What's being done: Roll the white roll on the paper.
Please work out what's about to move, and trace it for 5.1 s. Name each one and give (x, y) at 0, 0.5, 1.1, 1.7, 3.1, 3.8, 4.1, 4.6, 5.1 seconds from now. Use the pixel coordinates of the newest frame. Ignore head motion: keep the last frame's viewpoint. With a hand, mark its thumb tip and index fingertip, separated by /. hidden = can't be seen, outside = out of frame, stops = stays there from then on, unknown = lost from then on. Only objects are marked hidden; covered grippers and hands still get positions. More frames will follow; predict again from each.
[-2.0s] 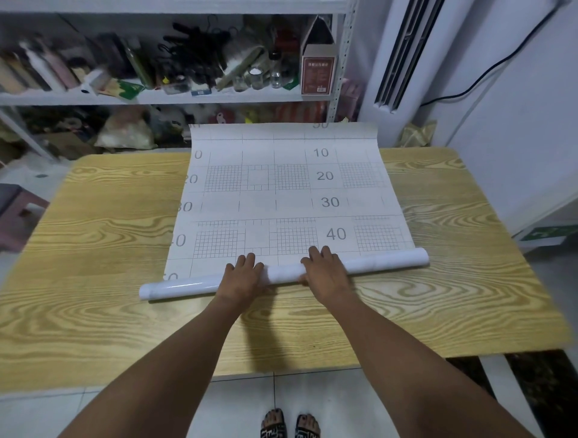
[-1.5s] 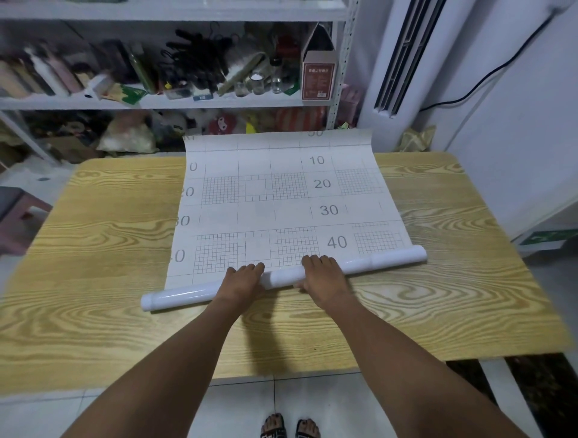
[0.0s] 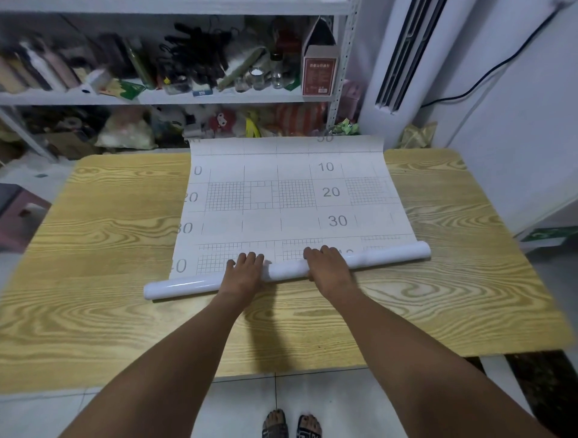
white roll of grid-backed paper: (288, 270) (290, 272) (287, 277) (282, 274) (276, 274) (279, 281) (280, 280) (281, 276) (281, 271)
left hand: (253, 278)/(259, 253) (242, 281)/(258, 258) (256, 291)/(251, 275) (249, 280)/(252, 265) (246, 277)/(253, 264) (258, 287)/(257, 267) (260, 283)/(258, 269) (268, 290)/(258, 258) (249, 277)/(254, 255)
right hand: (318, 267)/(309, 253) (306, 269)/(307, 254) (298, 280)/(305, 266) (293, 266)/(300, 259) (298, 274)/(293, 256) (297, 269)/(295, 257) (296, 285)/(301, 263) (297, 267)/(292, 253) (297, 287)/(302, 268)

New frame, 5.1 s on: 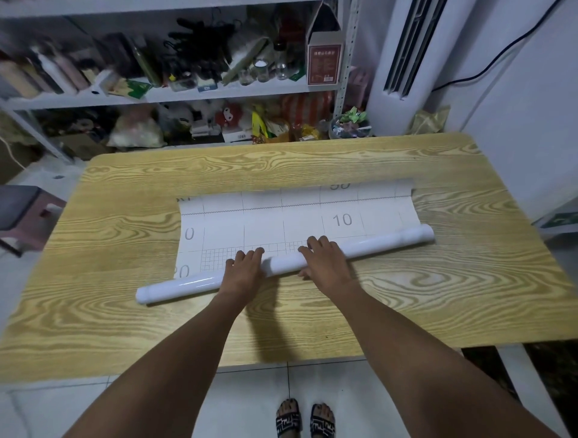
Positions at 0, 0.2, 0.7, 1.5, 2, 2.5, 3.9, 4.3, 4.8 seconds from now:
white roll of grid-backed paper: (287, 263) (286, 263) (283, 263) (282, 260) (283, 258) (282, 254) (281, 237) (279, 231) (279, 221)
left hand: (255, 269)/(260, 247) (255, 268)/(263, 243) (264, 275)/(257, 255) (265, 267)/(253, 256) (257, 262)/(251, 251) (257, 261)/(252, 244) (242, 247)/(248, 230) (240, 241)/(246, 225) (240, 227)/(248, 215)
right hand: (303, 278)/(308, 259) (305, 260)/(298, 240) (304, 248)/(300, 244) (293, 255)/(299, 245) (296, 268)/(306, 256) (295, 258)/(294, 235) (290, 234)/(295, 223) (288, 220)/(293, 216) (286, 229)/(290, 208)

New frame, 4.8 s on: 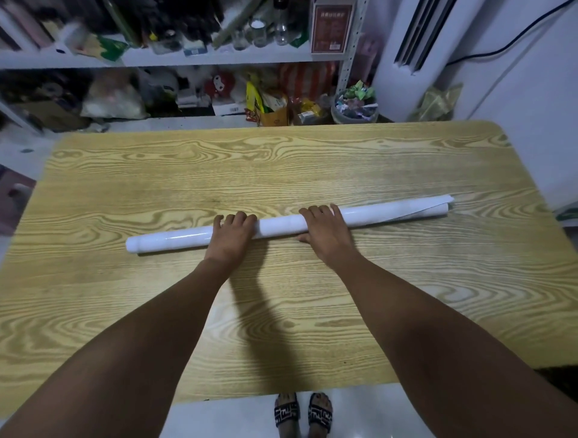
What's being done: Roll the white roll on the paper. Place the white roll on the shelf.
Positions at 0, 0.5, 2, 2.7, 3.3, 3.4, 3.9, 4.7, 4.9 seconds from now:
white roll of grid-backed paper: (288, 225) (297, 229) hidden hidden outside outside outside outside outside
left hand: (244, 232)/(252, 216) (237, 244)/(243, 228) unknown
right hand: (297, 234)/(301, 209) (305, 236)/(312, 214) unknown

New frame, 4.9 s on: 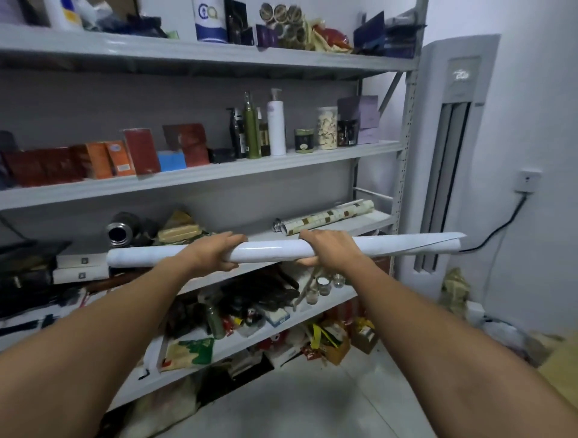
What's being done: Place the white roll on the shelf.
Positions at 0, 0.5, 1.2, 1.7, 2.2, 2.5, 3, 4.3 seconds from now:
white roll of grid-backed paper: (284, 250) (295, 233) (320, 223) (336, 216) (336, 221) (337, 221) (341, 219) (343, 216)
left hand: (236, 266)/(245, 243) (263, 240)/(270, 227) (297, 227)/(303, 218) (315, 224)/(315, 216) (319, 228)/(317, 218) (321, 231)/(317, 219) (325, 229)/(321, 216) (310, 227)/(292, 221)
right hand: (298, 259)/(304, 242) (301, 237)/(308, 227) (325, 226)/(330, 220) (339, 219)/(338, 211) (336, 223)/(335, 215) (338, 225)/(331, 214) (343, 226)/(335, 211) (338, 224)/(331, 212)

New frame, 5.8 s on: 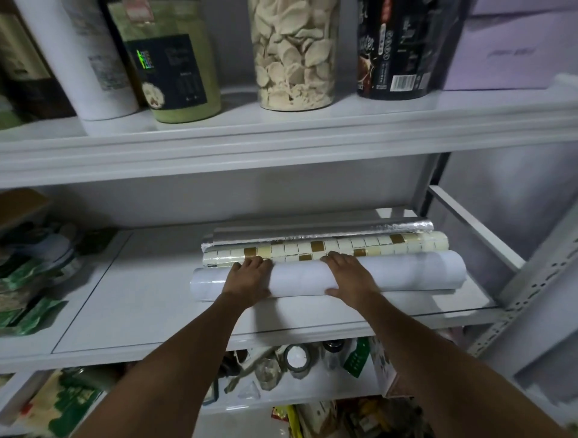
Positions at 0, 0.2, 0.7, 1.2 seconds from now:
left hand: (270, 290)/(271, 258) (272, 288)/(271, 255) (284, 292)/(287, 258) (286, 297)/(287, 265)

